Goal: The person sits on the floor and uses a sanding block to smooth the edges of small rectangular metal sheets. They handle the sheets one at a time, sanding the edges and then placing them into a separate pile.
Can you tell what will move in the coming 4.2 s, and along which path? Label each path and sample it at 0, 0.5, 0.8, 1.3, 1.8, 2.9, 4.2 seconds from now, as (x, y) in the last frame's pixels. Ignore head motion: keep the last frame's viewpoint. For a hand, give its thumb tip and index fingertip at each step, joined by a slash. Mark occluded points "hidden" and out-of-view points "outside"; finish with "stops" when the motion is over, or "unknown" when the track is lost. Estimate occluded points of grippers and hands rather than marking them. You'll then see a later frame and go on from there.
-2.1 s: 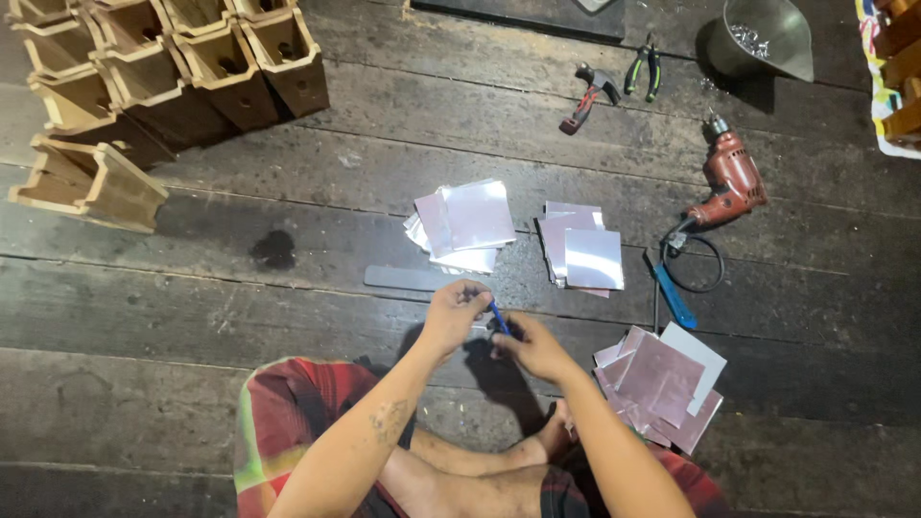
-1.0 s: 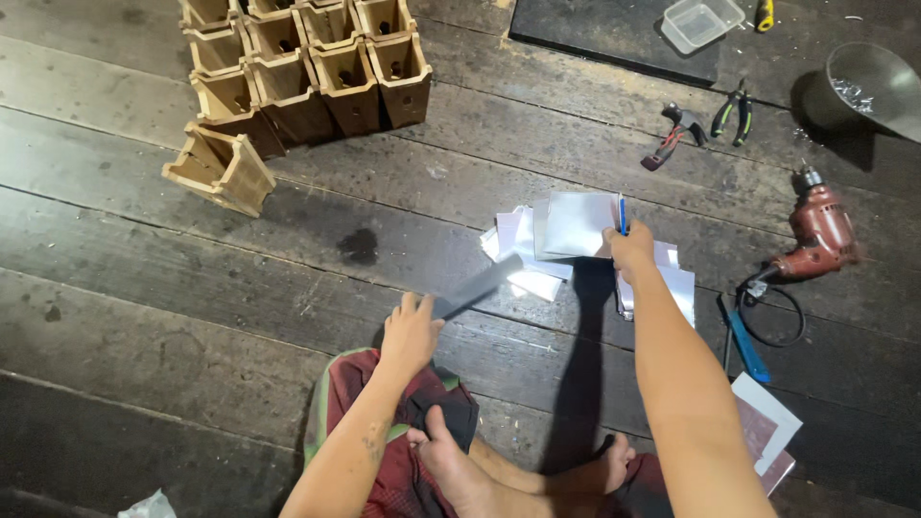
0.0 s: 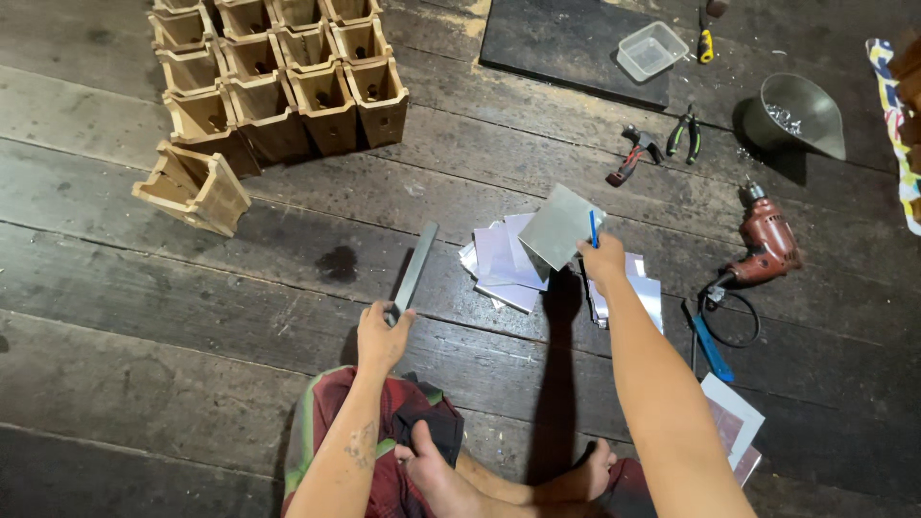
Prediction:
gray metal ruler: (413, 272) (421, 265) (418, 258) (411, 255) (413, 254) (448, 285) (487, 341)
blue pen-like scriber: (594, 230) (542, 244) (508, 253) (500, 249) (493, 250) (468, 403) (512, 349)
square pinkish metal sheet: hidden (508, 230) (504, 229) (501, 231) (496, 235) (489, 363) (485, 368)
left hand: (411, 312)/(392, 310) (417, 305)/(400, 302) (416, 300)/(400, 298) (410, 296)/(396, 295) (412, 297)/(399, 295) (432, 327)/(419, 311) (471, 359)/(474, 330)
right hand: (580, 242)/(587, 245) (549, 258)/(572, 247) (502, 263)/(514, 220) (494, 278)/(515, 240) (488, 268)/(499, 227) (483, 404)/(487, 393) (516, 361)/(524, 341)

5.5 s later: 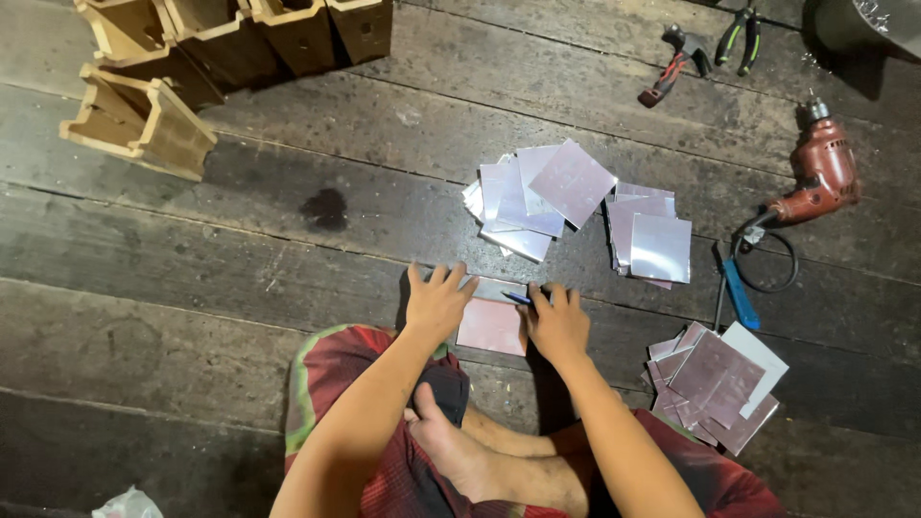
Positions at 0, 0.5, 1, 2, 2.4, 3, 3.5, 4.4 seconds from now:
gray metal ruler: (492, 289) (493, 286) (495, 288) (498, 289) (497, 289) (479, 288) (637, 333) (536, 306)
blue pen-like scriber: (518, 298) (508, 306) (480, 302) (529, 315) (484, 304) (504, 284) (654, 352) (563, 325)
left hand: (471, 298)/(472, 284) (464, 282)/(464, 278) (465, 282)/(464, 276) (464, 281)/(465, 274) (464, 282)/(463, 276) (465, 291)/(456, 266) (487, 366)/(498, 312) (456, 353)/(471, 314)
right hand: (523, 308)/(532, 288) (514, 328)/(518, 302) (506, 315)/(490, 306) (544, 326)/(540, 323) (505, 315)/(495, 311) (517, 310)/(512, 281) (628, 371)/(652, 350) (549, 343)/(565, 315)

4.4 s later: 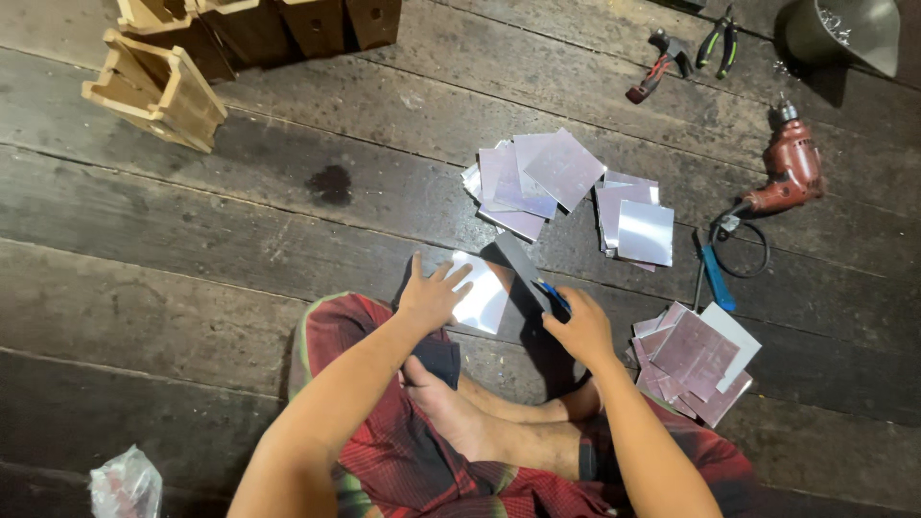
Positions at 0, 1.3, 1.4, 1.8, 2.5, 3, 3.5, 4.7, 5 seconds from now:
gray metal ruler: (531, 281) (477, 264) (475, 263) (480, 264) (483, 264) (490, 265) (490, 264) (490, 264) (480, 267)
blue pen-like scriber: (555, 298) (495, 273) (493, 272) (493, 274) (487, 281) (463, 275) (513, 287) (505, 285) (522, 274)
left hand: (454, 322)/(469, 287) (461, 289)/(450, 254) (451, 270)/(449, 256) (451, 269)/(450, 256) (452, 253)/(444, 245) (452, 254)/(445, 247) (450, 253)/(445, 246) (451, 253)/(444, 239) (448, 256)/(442, 246)
right hand: (542, 314)/(557, 290) (507, 284)/(503, 271) (509, 285)/(504, 274) (511, 290)/(499, 269) (492, 284)/(492, 270) (480, 280)/(468, 276) (525, 294)/(521, 293) (515, 291)/(509, 289) (517, 288)/(526, 262)

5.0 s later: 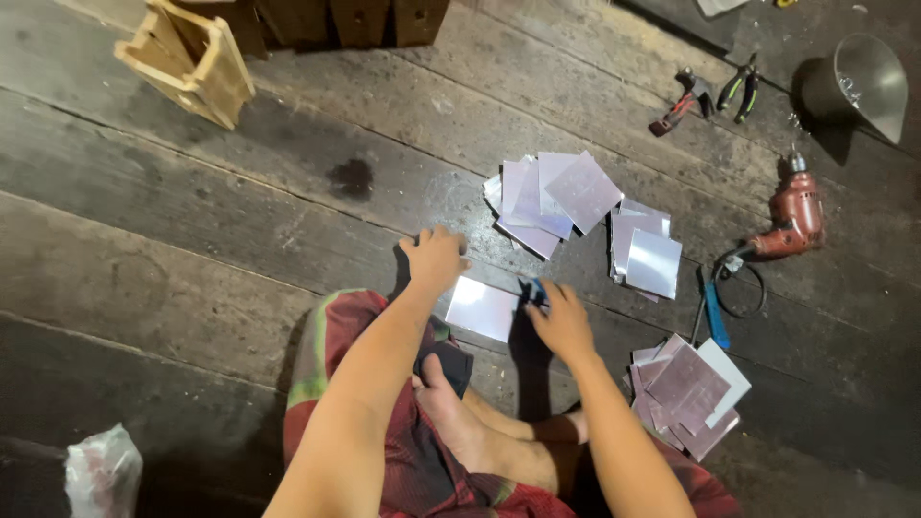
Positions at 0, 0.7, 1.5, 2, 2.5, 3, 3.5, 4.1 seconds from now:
gray metal ruler: (495, 279) (628, 330) (575, 315) (489, 284) (487, 274) (486, 272) (505, 278) (504, 276)
blue pen-like scriber: (535, 292) (648, 354) (596, 335) (512, 294) (513, 284) (508, 288) (474, 283) (501, 291)
left hand: (464, 264)/(459, 253) (473, 341)/(485, 289) (491, 328)/(485, 274) (466, 304)/(460, 255) (469, 276)/(461, 262) (460, 262)/(458, 253) (454, 259)/(457, 251) (451, 257)/(455, 248)
right hand: (530, 305)/(541, 281) (620, 366)/(650, 342) (575, 347)/(595, 323) (515, 313)/(516, 290) (517, 298)/(514, 276) (510, 298)/(511, 284) (491, 292)/(477, 283) (517, 300)/(507, 294)

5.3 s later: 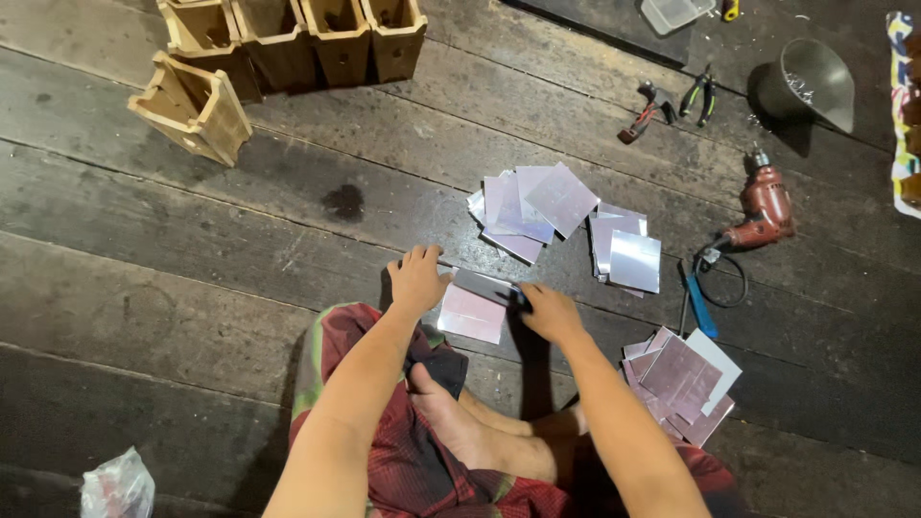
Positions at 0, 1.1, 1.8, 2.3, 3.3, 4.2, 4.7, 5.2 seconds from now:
gray metal ruler: (482, 285) (567, 313) (490, 298) (485, 282) (498, 287) (489, 282) (498, 285) (502, 276)
blue pen-like scriber: (518, 298) (589, 332) (519, 310) (501, 292) (467, 295) (495, 302) (535, 318) (582, 349)
left hand: (449, 276)/(439, 256) (477, 335)/(474, 285) (480, 329)/(469, 290) (477, 330)/(466, 278) (460, 276)/(454, 262) (459, 273)/(453, 260) (462, 272)/(455, 260) (471, 283)/(471, 261)
right hand: (522, 315)/(520, 286) (568, 342)/(585, 318) (521, 327)/(516, 310) (512, 301)/(498, 289) (476, 308)/(469, 296) (507, 310)/(501, 301) (544, 321)/(541, 315) (575, 353)/(582, 345)

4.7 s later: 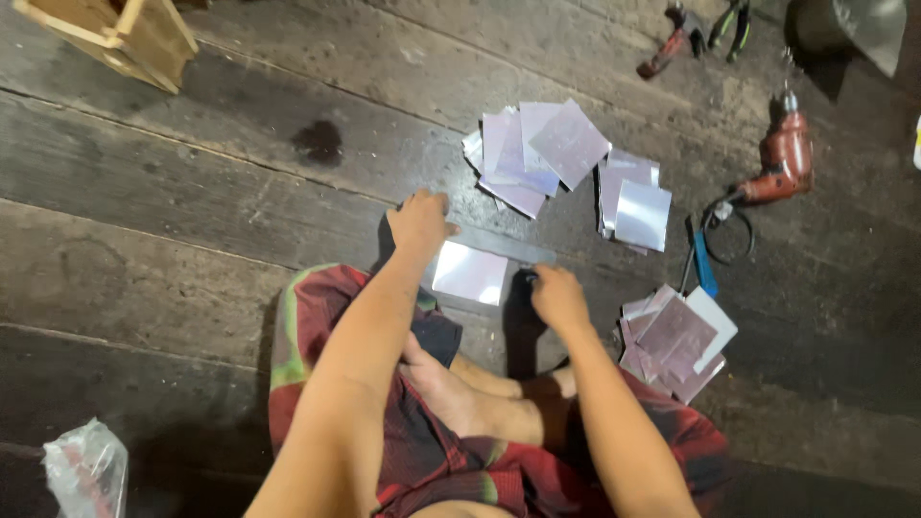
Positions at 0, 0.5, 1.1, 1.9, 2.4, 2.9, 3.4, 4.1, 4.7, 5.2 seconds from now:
gray metal ruler: (492, 243) (497, 233) (496, 183) (496, 183) (496, 183) (488, 193) (444, 175) (459, 196) (476, 250) (475, 240)
blue pen-like scriber: (530, 278) (579, 313) (572, 304) (680, 341) (753, 365) (629, 213) (558, 254) (465, 306) (495, 275) (491, 248)
square pinkish metal sheet: (570, 144) (570, 144) (570, 144) (570, 144) (570, 144) (570, 144) (576, 142) (464, 263) stops
square pinkish metal sheet: (471, 268) (471, 268) (485, 265) (570, 293) (681, 356) stops
left hand: (452, 228)/(444, 213) (462, 240)/(462, 214) (521, 291)/(488, 227) (569, 291)/(549, 241) (537, 222)/(532, 178) (440, 203)/(456, 185) (420, 219)/(410, 191) (425, 235)/(421, 203) (437, 257)/(447, 240) (442, 246)/(453, 228)
right hand: (539, 281)/(536, 273) (572, 318)/(579, 308) (564, 306)/(569, 297) (605, 336)/(632, 313) (704, 367)/(755, 368) (606, 220)/(631, 206) (588, 180)/(587, 180) (484, 307)/(482, 299) (487, 284)/(495, 258) (493, 260)/(497, 242)

